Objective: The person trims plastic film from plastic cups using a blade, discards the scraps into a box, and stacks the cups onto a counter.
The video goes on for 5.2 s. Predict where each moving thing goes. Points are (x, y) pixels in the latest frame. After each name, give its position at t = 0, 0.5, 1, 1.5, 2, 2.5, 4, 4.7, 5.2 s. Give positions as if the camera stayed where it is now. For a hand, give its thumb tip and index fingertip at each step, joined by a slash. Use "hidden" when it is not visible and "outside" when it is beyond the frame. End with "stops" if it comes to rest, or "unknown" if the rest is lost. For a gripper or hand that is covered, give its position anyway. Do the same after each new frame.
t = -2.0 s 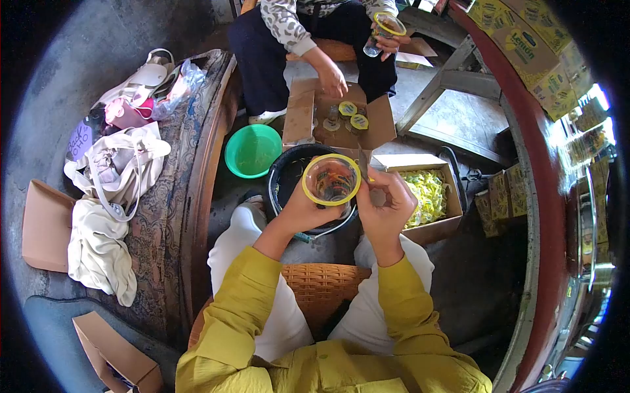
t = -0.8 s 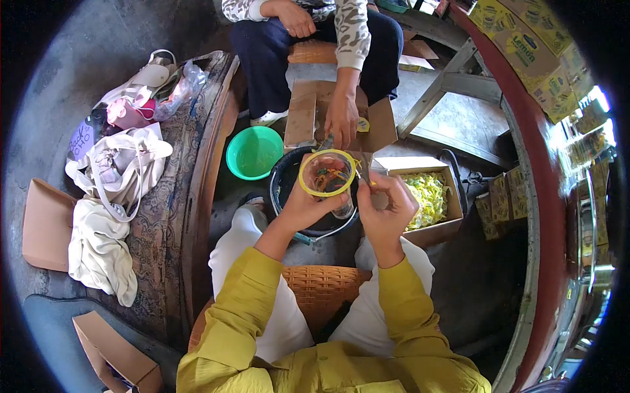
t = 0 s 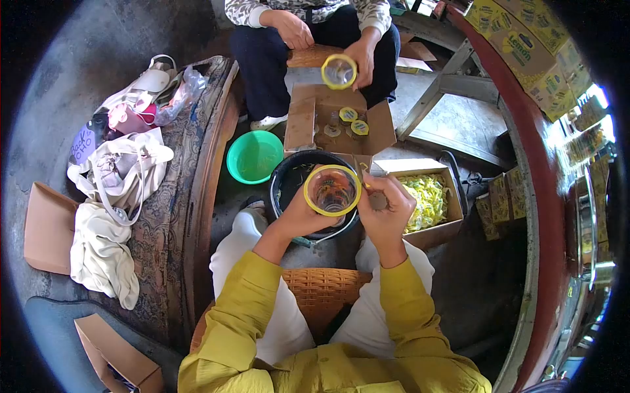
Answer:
clear plastic cup with yellow rim: (332, 192) (326, 177) (324, 176) (333, 180) (327, 175) (332, 184) stops
left hand: (344, 218)/(342, 175) (346, 198)/(326, 158) (343, 197)/(323, 157) (347, 201)/(334, 160) (344, 195)/(328, 154) (349, 209)/(340, 166) (346, 205)/(337, 164) (341, 203)/(332, 159) (346, 203)/(334, 164)

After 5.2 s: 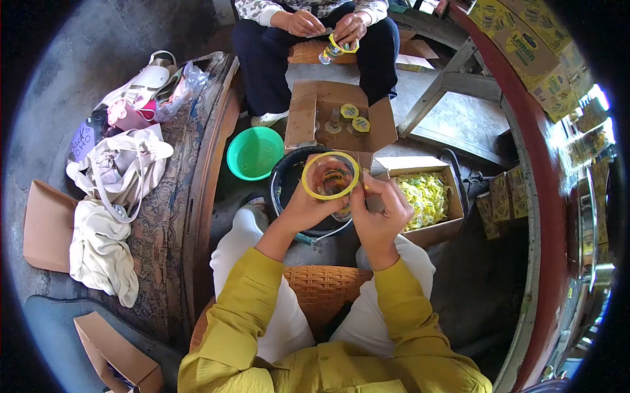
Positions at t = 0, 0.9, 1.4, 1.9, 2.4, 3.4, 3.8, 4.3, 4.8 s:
clear plastic cup with yellow rim: (332, 180) (334, 188) (334, 186) (335, 186) (343, 186) (333, 163) (337, 164) (346, 170) (321, 169)
flat metal blade: (360, 174) (364, 170) (366, 172) (363, 172) (380, 164) (365, 169) (368, 166) (386, 155) (440, 180)
left hand: (348, 201)/(336, 161) (348, 213)/(345, 171) (339, 204)/(338, 161) (346, 208)/(343, 165) (345, 201)/(342, 159) (354, 180)/(326, 146) (357, 184)/(330, 148) (363, 190)/(338, 154) (337, 175)/(310, 149)
right hand: (361, 184)/(365, 176) (362, 181)/(368, 174) (365, 184)/(371, 177) (363, 183)/(367, 175) (375, 176)/(383, 167) (364, 179)/(368, 172) (367, 178)/(372, 170) (383, 171)/(389, 159) (439, 177)/(452, 162)

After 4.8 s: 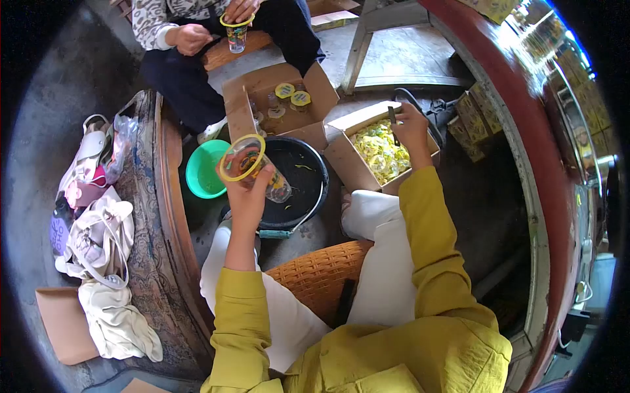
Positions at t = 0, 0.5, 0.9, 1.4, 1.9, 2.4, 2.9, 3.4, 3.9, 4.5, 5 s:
clear plastic cup with yellow rim: (252, 167) (252, 166) (273, 155) (288, 172) (286, 168) (278, 184) (273, 105) hidden hidden hidden hidden
flat metal blade: (394, 124) (395, 108) (370, 101) (374, 98) (381, 102) (381, 130) (378, 155) (379, 145) hidden hidden hidden
left hand: (269, 167)/(234, 153) (260, 166)/(232, 147) (256, 149)/(266, 143) (270, 170)/(286, 164) (279, 168)/(293, 170) (275, 180)/(281, 188) (273, 123)/(262, 125) unknown
right hand: (391, 121)/(400, 100) (390, 109)/(409, 92) (365, 102)/(384, 85) (367, 99)/(386, 84) (374, 104)/(391, 89) (377, 135)/(393, 118) (380, 153)/(389, 140) (380, 144)/(389, 132) (392, 141)/(397, 126) (389, 138)/(393, 124) (386, 138)/(395, 124)

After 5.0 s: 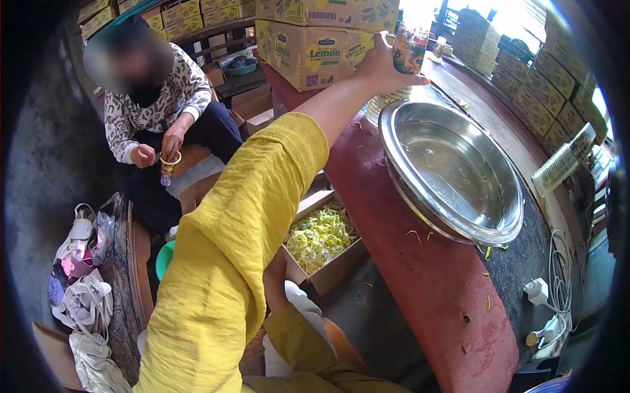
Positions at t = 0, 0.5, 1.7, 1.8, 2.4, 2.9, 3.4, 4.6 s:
plastic cup with yellow lemon lid: (239, 204) (239, 204) (239, 204) (239, 204) (239, 204) (244, 210) (189, 216) (170, 269)
flat metal blade: hidden hidden (259, 254) (260, 252) (300, 248) (291, 249) (252, 251) (177, 270)
left hand: (428, 89)/(376, 36) (207, 158)/(224, 137) (189, 217)/(183, 212) (218, 214)/(212, 207) (240, 217)/(239, 202) (245, 219)/(240, 201) (194, 226)/(177, 200) (184, 276)/(151, 250)
right hand: (245, 252)/(261, 235) (256, 243)/(267, 230) (255, 254)/(269, 240) (255, 253)/(270, 238) (293, 248)/(314, 237) (284, 251)/(304, 240) (247, 255)/(262, 238) (185, 276)/(176, 267)

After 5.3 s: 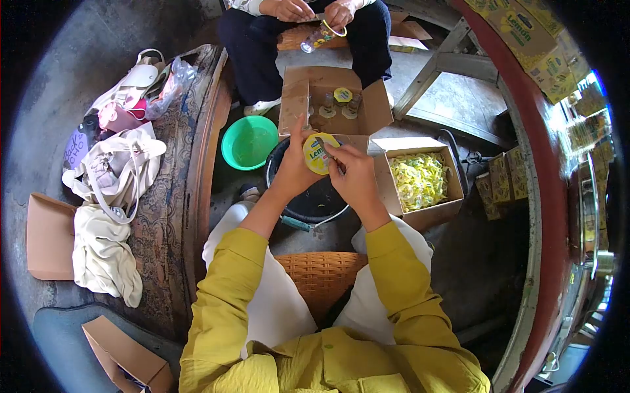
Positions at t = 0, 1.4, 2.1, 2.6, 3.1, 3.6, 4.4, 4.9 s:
plastic cup with yellow lemon lid: (321, 153) (323, 156) (324, 157) (322, 157) (306, 154) (309, 168) (313, 174) (311, 174)
flat metal blade: (328, 152) (328, 154) (330, 155) (328, 160) (318, 167) (314, 170) stops
left hand: (330, 166)/(303, 115) (333, 173)/(302, 118) (334, 170)/(304, 117) (330, 171)/(306, 117) (315, 170)/(289, 117) (312, 187)/(293, 124) (316, 192)/(304, 128) (314, 190)/(302, 129)
right hand: (331, 163)/(327, 147) (332, 166)/(325, 150) (334, 164)/(327, 150) (333, 169)/(325, 155) (329, 177)/(321, 167) (333, 172)/(321, 166) (331, 178)/(316, 173) (331, 177)/(318, 175)

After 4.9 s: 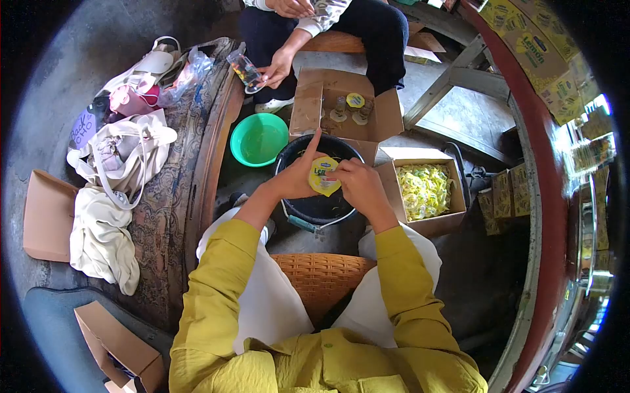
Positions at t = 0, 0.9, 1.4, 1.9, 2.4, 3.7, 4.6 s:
plastic cup with yellow lemon lid: (324, 175) (316, 170) (306, 178) (303, 183) (295, 182) (306, 201) (311, 193)
flat metal blade: (327, 176) (348, 172) (356, 165) (356, 165) (355, 164) (369, 158) (378, 155)
left hand: (325, 192)/(319, 129) (317, 187)/(310, 129) (314, 181)/(328, 139) (317, 184)/(336, 151) (313, 180)/(331, 153) (305, 202)/(308, 188) (311, 197)/(312, 184)
right hand: (343, 180)/(331, 176) (367, 181)/(354, 174) (375, 174)/(365, 167) (374, 174)/(365, 166) (374, 172)/(365, 164) (380, 169)/(374, 155) (383, 168)/(381, 151)

